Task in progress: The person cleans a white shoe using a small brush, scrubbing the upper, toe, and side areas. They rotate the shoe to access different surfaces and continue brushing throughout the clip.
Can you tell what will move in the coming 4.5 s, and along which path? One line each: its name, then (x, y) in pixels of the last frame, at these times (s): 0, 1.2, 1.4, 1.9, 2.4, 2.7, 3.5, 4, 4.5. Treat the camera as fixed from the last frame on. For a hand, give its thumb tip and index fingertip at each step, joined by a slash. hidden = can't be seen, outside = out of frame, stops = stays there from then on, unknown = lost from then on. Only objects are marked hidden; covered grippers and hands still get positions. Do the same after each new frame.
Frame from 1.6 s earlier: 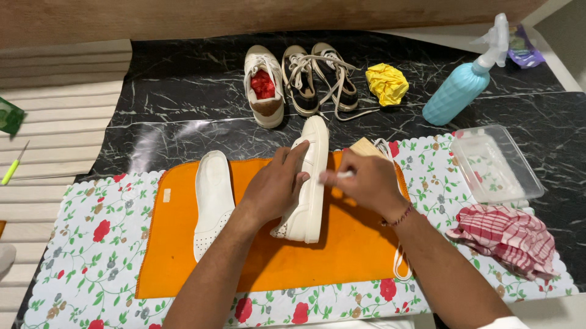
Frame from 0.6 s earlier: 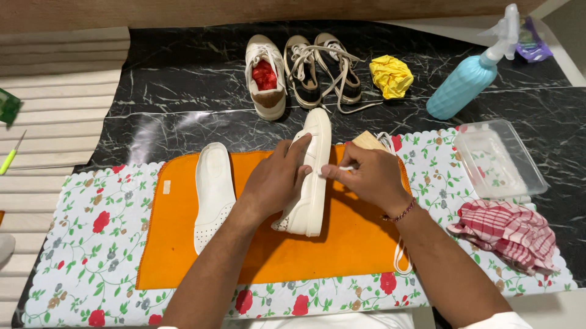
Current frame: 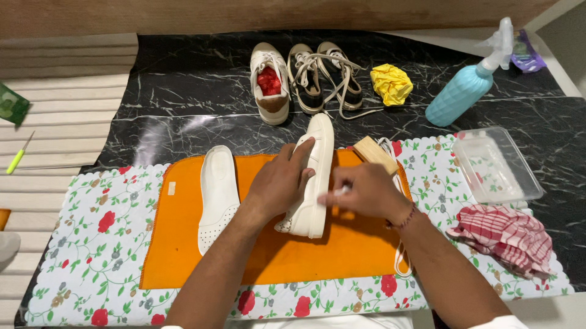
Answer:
white laceless sneaker: (312, 178) (313, 177) (313, 178) (314, 177) (313, 177) (310, 177) (315, 179) (327, 175) (325, 172)
small white toothbrush: (340, 192) (340, 202) (350, 166) (350, 164) (348, 164) (348, 170) (352, 172) (362, 164) (363, 162)
left hand: (312, 168)/(310, 141) (313, 168)/(311, 141) (314, 168)/(312, 142) (313, 168)/(311, 141) (314, 166)/(302, 142) (312, 190)/(284, 187) (314, 182)/(297, 149) (315, 166)/(327, 160) (300, 162)/(315, 161)
right hand: (321, 196)/(338, 192) (319, 212)/(338, 203) (328, 170)/(347, 175) (326, 169)/(347, 171) (328, 165)/(348, 170) (327, 167)/(347, 173) (331, 176)/(350, 177) (341, 164)/(358, 170) (343, 160)/(359, 168)

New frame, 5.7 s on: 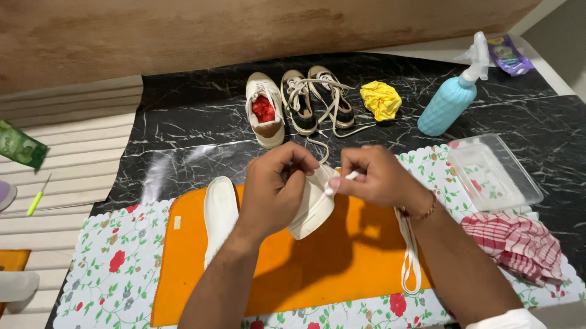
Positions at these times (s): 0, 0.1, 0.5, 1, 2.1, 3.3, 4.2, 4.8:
small white toothbrush: (349, 177) (345, 187) (350, 170) (354, 168) (352, 169) (346, 186) (344, 188) (344, 196)
left hand: (296, 170)/(316, 166) (298, 172)/(319, 169) (291, 167)/(312, 166) (285, 165)/(304, 161) (282, 163)/(299, 159) (284, 163)/(301, 161) (285, 164)/(304, 162) (288, 167)/(307, 165)
right hand: (328, 186)/(348, 184) (324, 197)/(345, 193) (332, 175)/(346, 175) (333, 177)/(349, 178) (330, 171)/(347, 176) (327, 187)/(342, 190) (323, 196)/(340, 194) (320, 199)/(341, 196)

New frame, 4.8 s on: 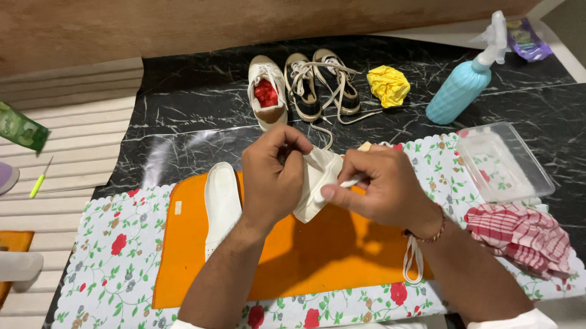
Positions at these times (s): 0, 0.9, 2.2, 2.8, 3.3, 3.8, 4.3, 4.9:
white laceless sneaker: (316, 182) (316, 182) (315, 181) (313, 181) (308, 179) (305, 174) (302, 173) (298, 181)
small white toothbrush: (347, 184) (346, 186) (355, 172) (351, 179) (348, 169) (346, 169) (346, 161) (344, 173)
left hand: (290, 153)/(309, 151) (290, 152)/(310, 151) (288, 151)/(308, 150) (287, 150)/(306, 149) (281, 146)/(299, 144) (274, 144)/(291, 139) (272, 142)/(288, 138) (264, 151)/(289, 151)
right hand: (322, 187)/(344, 184) (322, 188)/(347, 186) (333, 176)/(359, 177) (328, 181)/(355, 181) (327, 168)/(346, 175) (326, 171)/(341, 176) (326, 157)/(342, 166) (321, 167)/(338, 178)

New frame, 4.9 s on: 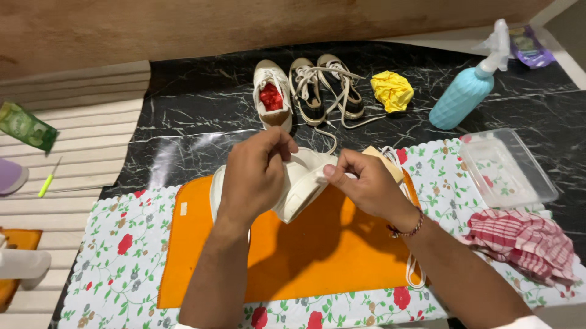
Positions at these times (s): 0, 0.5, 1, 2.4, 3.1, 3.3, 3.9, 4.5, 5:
white laceless sneaker: (301, 182) (301, 193) (305, 208) (314, 215) (319, 211) (317, 194) (323, 190) (340, 181) (340, 184)
small white toothbrush: (346, 175) (341, 196) (337, 212) (355, 192) (356, 215) (358, 201) (361, 196) (385, 172) (380, 173)
left hand: (268, 152)/(293, 152) (259, 182)/(283, 176) (260, 221)/(285, 210) (276, 225)/(301, 214) (280, 212)/(304, 207) (279, 197)/(301, 199) (294, 171)/(311, 169) (324, 148)/(344, 142) (324, 147)/(346, 145)
right hand: (324, 168)/(340, 180) (322, 187)/(337, 201) (314, 208)/(336, 217) (335, 184)/(359, 197) (333, 209)/(356, 222) (336, 197)/(357, 207) (338, 195)/(357, 203) (369, 162)/(384, 180) (358, 168)/(380, 179)

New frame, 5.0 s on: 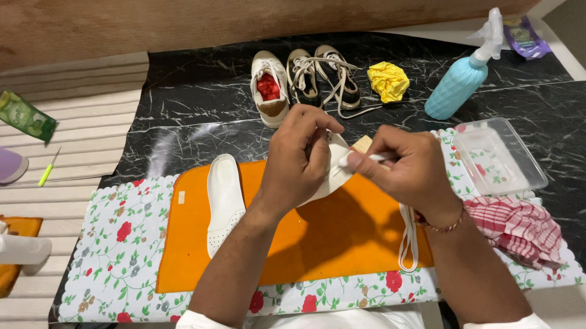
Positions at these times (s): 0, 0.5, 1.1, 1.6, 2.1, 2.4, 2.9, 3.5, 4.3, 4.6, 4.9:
white laceless sneaker: (333, 168) (333, 168) (332, 169) (332, 169) (332, 168) (333, 166) (332, 167) (323, 166) (321, 163) (317, 159) (318, 159)
small white toothbrush: (373, 158) (369, 160) (370, 159) (363, 168) (368, 164) (363, 167) (361, 171) (365, 146) (344, 175) (352, 152) (348, 168)
left hand: (317, 132)/(339, 130) (314, 136)/(337, 133) (312, 137)/(335, 134) (314, 142)/(334, 137) (319, 137)/(333, 133) (320, 137)/(330, 130) (318, 137)/(326, 129) (307, 132)/(314, 126) (301, 131)/(310, 126) (295, 124)/(303, 119) (297, 126)/(305, 122)
right hand: (351, 154)/(373, 165) (346, 157)/(373, 165) (349, 158)/(378, 160) (336, 177)/(379, 175) (339, 172)/(392, 171) (332, 174)/(385, 174) (330, 177)/(376, 168) (330, 164)/(379, 154) (316, 187)/(364, 179) (323, 162)/(366, 156) (323, 176)/(370, 172)

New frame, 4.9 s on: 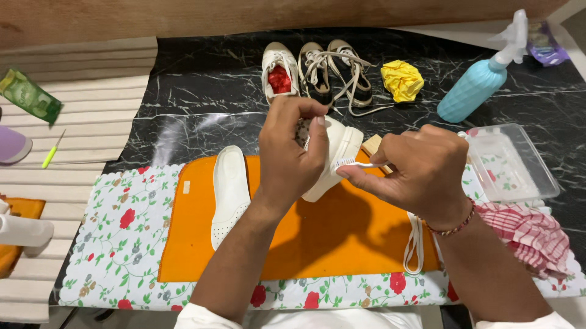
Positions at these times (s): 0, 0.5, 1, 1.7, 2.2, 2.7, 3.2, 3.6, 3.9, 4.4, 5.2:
white laceless sneaker: (334, 154) (331, 145) (325, 139) (315, 207) stops
small white toothbrush: (364, 165) (353, 167) (341, 170) (350, 184) (349, 186) (348, 174) (362, 156) (359, 159) (350, 175) (346, 175) (347, 154)
left hand: (315, 120)/(323, 116) (322, 131)/(323, 116) (314, 117)/(313, 106) (314, 139)/(318, 137) (312, 150)/(314, 148) (312, 149)/(314, 147) (312, 150)/(314, 147) stops
right hand: (339, 172)/(386, 171) (331, 169)/(378, 173) (326, 170)/(354, 167) (326, 186)/(353, 185) (327, 189)/(353, 187) (327, 177)/(350, 177) (345, 152)/(364, 161) (341, 158)/(360, 166) (337, 170)/(349, 172) (337, 167)/(347, 174) (339, 155)/(352, 162)

